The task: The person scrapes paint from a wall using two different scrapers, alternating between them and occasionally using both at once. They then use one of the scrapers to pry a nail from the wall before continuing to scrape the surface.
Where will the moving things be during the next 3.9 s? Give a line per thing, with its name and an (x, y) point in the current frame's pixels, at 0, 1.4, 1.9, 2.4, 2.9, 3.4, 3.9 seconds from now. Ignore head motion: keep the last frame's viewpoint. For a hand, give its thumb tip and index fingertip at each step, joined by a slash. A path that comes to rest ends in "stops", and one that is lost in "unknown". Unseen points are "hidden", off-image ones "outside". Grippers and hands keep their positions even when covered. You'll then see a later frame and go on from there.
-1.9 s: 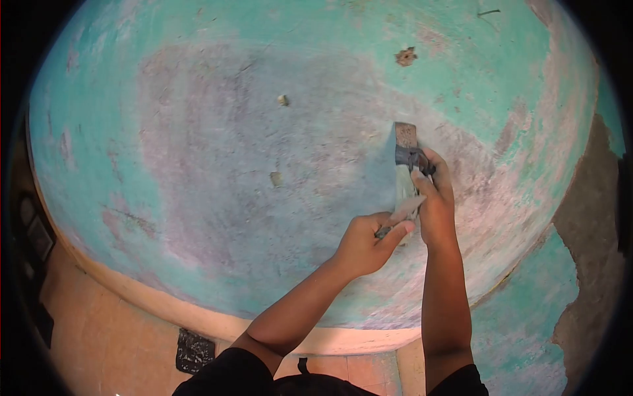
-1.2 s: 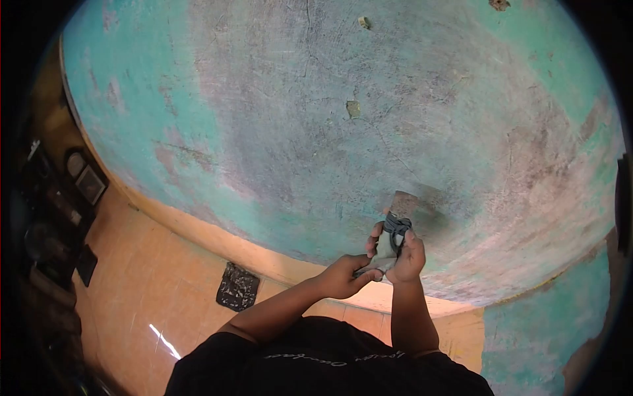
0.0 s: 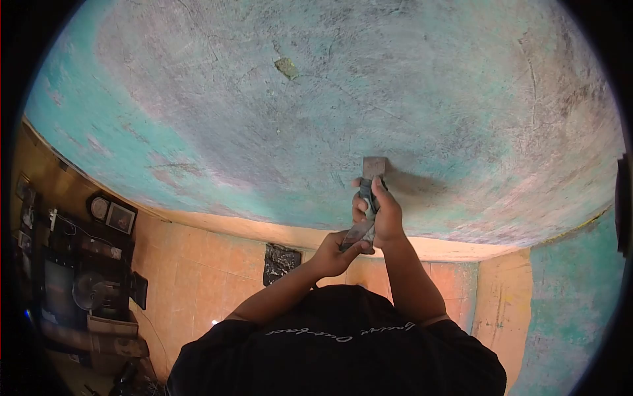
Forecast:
scraper with black-wrapped handle: (372, 184) (364, 185) (364, 183) (364, 183) (377, 195) (386, 197) (402, 197)
metal putty knife: (358, 235) (345, 236) (348, 232) (347, 225) (353, 231) (360, 233) (379, 233)
left hand: (368, 241)/(373, 245) (352, 244)/(356, 246) (352, 244)/(355, 243) (351, 240)/(354, 236) (357, 248)/(358, 245) (363, 249)/(362, 255) (381, 249)/(380, 252)
right hand: (379, 176)/(356, 182) (376, 175)/(350, 175) (376, 175)/(351, 174) (376, 177)/(352, 179) (389, 188)/(366, 187) (398, 191)/(378, 189) (413, 190)/(399, 186)

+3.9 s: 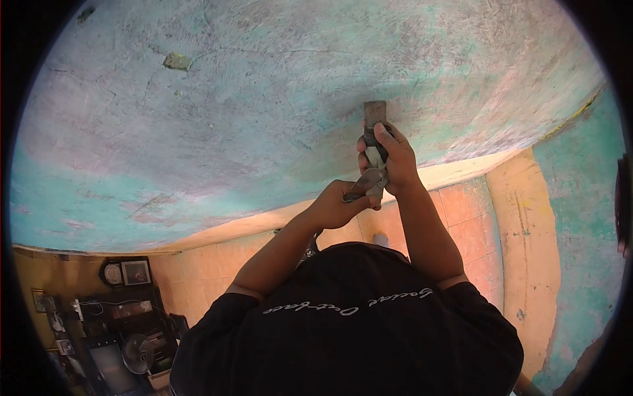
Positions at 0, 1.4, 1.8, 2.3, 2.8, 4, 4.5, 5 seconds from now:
scraper with black-wrapped handle: (374, 137) (395, 121) (406, 117) (419, 125) (434, 128) (440, 112) (431, 121) (434, 122)
metal putty knife: (365, 184) (385, 181) (390, 177) (403, 181) (416, 182) (421, 170) (418, 175) (426, 175)
left hand: (374, 201)/(374, 203) (398, 194)/(400, 194) (401, 192)/(400, 188) (413, 195)/(410, 189) (427, 198)/(425, 191) (431, 187)/(428, 184) (428, 194)/(425, 189) (432, 195)/(429, 188)
right hand: (382, 125)/(366, 126) (399, 105)/(384, 116) (413, 101)/(394, 110) (425, 110)/(408, 118) (439, 114)/(424, 121) (446, 100)/(429, 108) (436, 108)/(422, 114) (438, 107)/(424, 113)

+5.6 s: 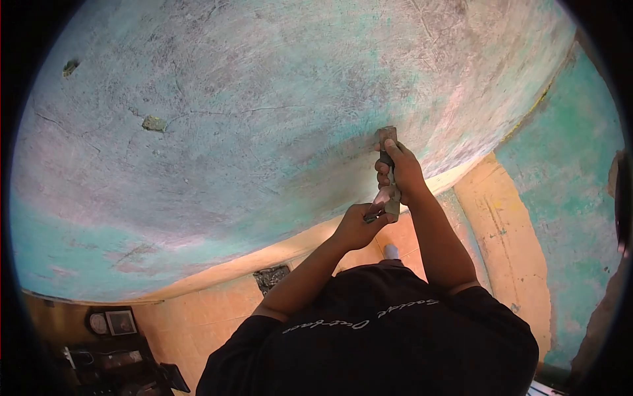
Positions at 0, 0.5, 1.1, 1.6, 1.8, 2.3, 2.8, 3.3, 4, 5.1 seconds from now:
scraper with black-wrapped handle: (386, 154) (392, 144) (393, 155) (393, 155) (394, 145) (393, 147) (393, 149) (394, 151) (396, 145) (395, 143)
metal putty knife: (382, 203) (391, 203) (391, 208) (393, 208) (392, 199) (389, 202) (389, 204) (390, 201) (392, 197) (392, 194)
left hand: (390, 219)/(388, 213) (403, 208)/(401, 201) (401, 218)/(399, 211) (405, 217)/(401, 212) (403, 209)/(399, 207) (400, 212)/(395, 211) (399, 216)/(396, 213) (403, 213)/(398, 213) (406, 211)/(402, 207) (408, 205)/(404, 204)
right hand: (388, 140)/(377, 148) (394, 130)/(382, 140) (393, 143)/(383, 153) (394, 142)/(382, 154) (394, 131)/(382, 141) (394, 131)/(382, 143) (394, 137)/(382, 147) (395, 137)/(382, 147) (396, 132)/(385, 143) (397, 130)/(384, 140)

